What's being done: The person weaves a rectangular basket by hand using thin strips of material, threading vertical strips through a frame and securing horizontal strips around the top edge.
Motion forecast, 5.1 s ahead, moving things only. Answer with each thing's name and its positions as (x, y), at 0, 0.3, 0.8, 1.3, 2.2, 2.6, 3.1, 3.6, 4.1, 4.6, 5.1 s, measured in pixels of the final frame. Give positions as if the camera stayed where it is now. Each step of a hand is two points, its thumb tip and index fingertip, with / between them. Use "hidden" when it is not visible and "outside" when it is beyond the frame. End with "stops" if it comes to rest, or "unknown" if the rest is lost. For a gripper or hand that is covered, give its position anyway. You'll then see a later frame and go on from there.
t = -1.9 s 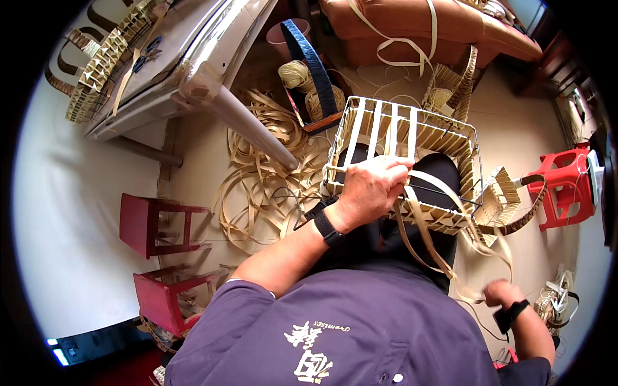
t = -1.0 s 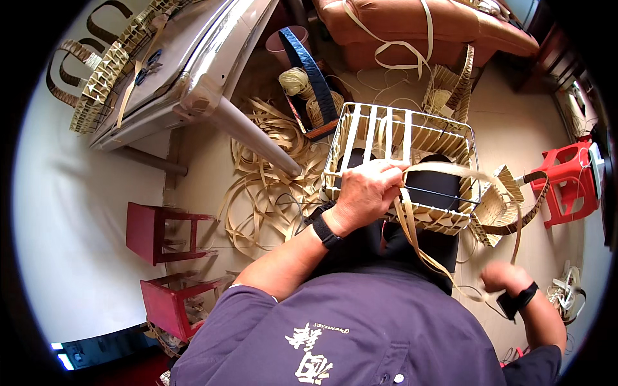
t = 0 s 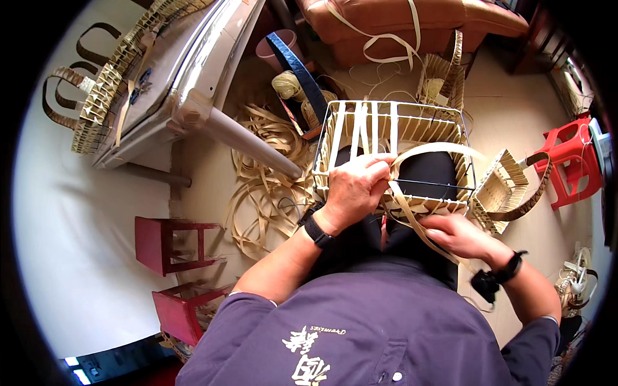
long beige weaving strip: (423, 234) (416, 229) (433, 240) (451, 255) (441, 246) (452, 264) (399, 221) (432, 246) (420, 223) (421, 195) (439, 169)
left hand: (394, 188)/(394, 185) (388, 187)/(386, 188) (392, 189)/(391, 187) (390, 188)/(388, 189) (391, 191)/(391, 187) (400, 189)/(396, 189) (388, 185)/(386, 186) (387, 191)/(386, 191) (397, 190)/(394, 190) (400, 185)/(400, 186) (413, 195)/(420, 185)
right hand: (436, 241)/(430, 233) (441, 238)/(438, 240) (451, 244)/(445, 235) (488, 271)/(489, 272) (465, 252)/(465, 253) (514, 287)/(515, 282) (414, 239)/(410, 224) (509, 272)/(509, 268) (429, 252)/(428, 197) (452, 212)/(447, 203) (472, 163)/(474, 166)

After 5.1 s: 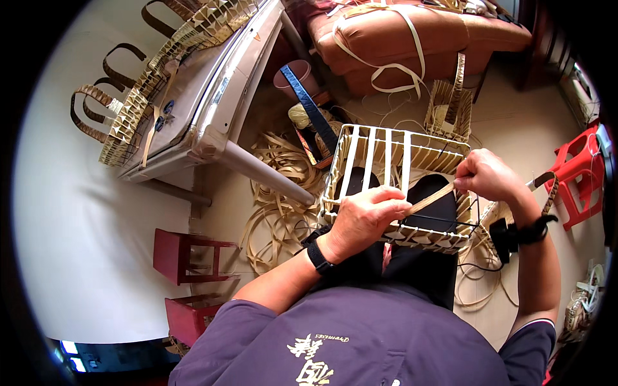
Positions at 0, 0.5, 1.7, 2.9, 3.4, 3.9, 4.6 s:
long beige weaving strip: (433, 198) (428, 184) (433, 206) (498, 240) (452, 202) (461, 250) (447, 209)
right hand: (466, 191)/(469, 193) (448, 215)/(445, 197) (471, 205)/(469, 223) unknown

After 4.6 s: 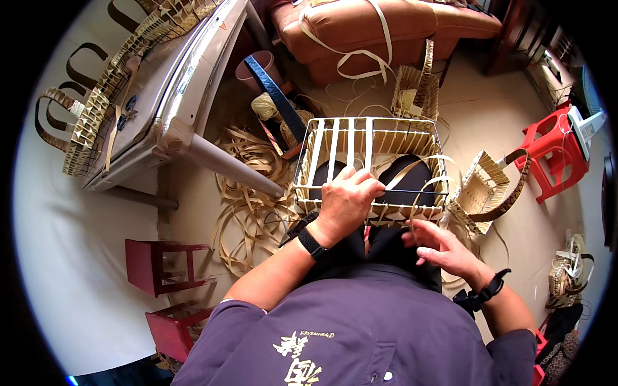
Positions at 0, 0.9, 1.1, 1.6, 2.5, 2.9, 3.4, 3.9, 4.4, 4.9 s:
long beige weaving strip: (425, 188) (421, 235) (451, 251) (425, 186) (411, 228) (434, 263) (408, 232) (422, 232) (447, 251) (414, 221)
right hand: (430, 251)/(420, 236) (434, 262)/(427, 261) (490, 301)/(491, 302) (429, 255)/(421, 229) (425, 259)/(413, 255) (501, 326)/(502, 327) (430, 260)/(424, 263) (475, 284)/(474, 280) (479, 298)/(480, 298) (431, 248)/(428, 236)

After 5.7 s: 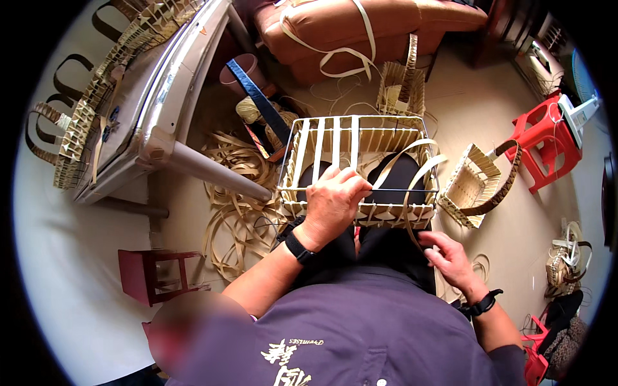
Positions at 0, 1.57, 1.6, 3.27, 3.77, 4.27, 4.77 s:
rectangular wire-frame basket: (358, 171) (356, 172) (360, 170) (357, 172) (352, 177) (347, 176) (352, 183)
long beige weaving strip: (408, 220) (417, 187) (421, 186) (484, 131) (477, 116) (404, 44) (370, 145)
left hand: (375, 201)/(373, 200) (402, 173)/(366, 193) (403, 171)/(367, 192) (430, 138)/(425, 135) (417, 126)/(414, 126) (380, 107)/(372, 107) (379, 122)/(376, 126)
right hand: (435, 259)/(431, 243) (455, 279)/(451, 266) (447, 274)/(443, 257) unknown

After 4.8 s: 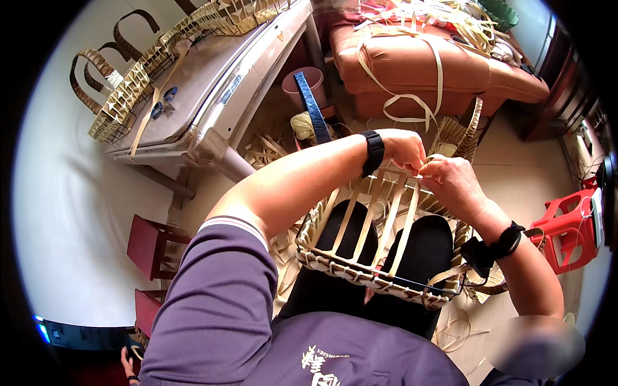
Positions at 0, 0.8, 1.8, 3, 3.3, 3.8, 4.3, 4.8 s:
rectangular wire-frame basket: (386, 234) (389, 237) (398, 239) (395, 226) (392, 223) (390, 224) (392, 224) (396, 224)
long beige weaving strip: (413, 203) (418, 212) (428, 223) (416, 237) (411, 233) (405, 269) (395, 293) (388, 294)
left hand: (428, 182)/(424, 184) (424, 198)/(429, 190) (436, 187)/(441, 186) (396, 296)/(410, 276) (412, 278)/(421, 266) (411, 291)/(409, 301) (398, 282)/(392, 280) (409, 264)/(413, 257)
right hand: (428, 182)/(427, 179) (429, 187)/(433, 195) (430, 200)/(422, 186) (420, 255)/(419, 263) (417, 248)/(416, 256) (426, 259)/(429, 257) (410, 266)/(403, 279) (405, 267)/(397, 282)

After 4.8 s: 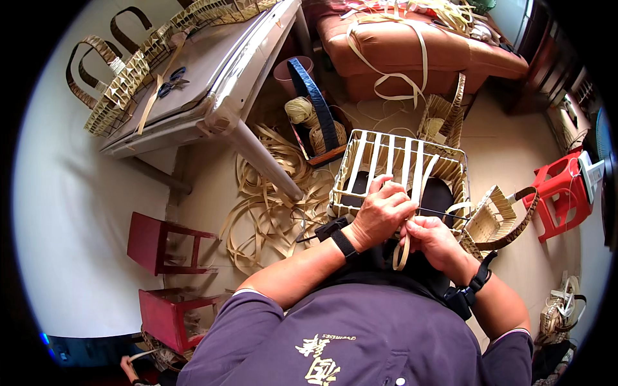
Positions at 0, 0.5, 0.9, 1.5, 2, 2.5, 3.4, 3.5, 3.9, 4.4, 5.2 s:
long beige weaving strip: (402, 253) (472, 286) (435, 281) (418, 272) (424, 284) (416, 278) (411, 275) (409, 277) (415, 282) (430, 240) (427, 221)
left hand: (417, 221)/(421, 214) (423, 217)/(425, 216) (416, 216)/(417, 215) (415, 218)/(413, 217) (415, 219)/(415, 218) (412, 218)/(411, 218) (407, 218)/(404, 218) (406, 219)/(403, 219) (408, 217)/(412, 219) (406, 218)/(404, 218) (402, 216)/(401, 217)
right hand: (414, 225)/(409, 239) (505, 380)/(489, 383) (492, 295)/(491, 286) (452, 232)/(455, 224) (493, 298)/(494, 285) (435, 240)/(443, 245) (431, 247)/(441, 252) (445, 285)/(452, 286) (483, 272)/(486, 271) (449, 289)/(456, 291) (439, 257)/(447, 260)

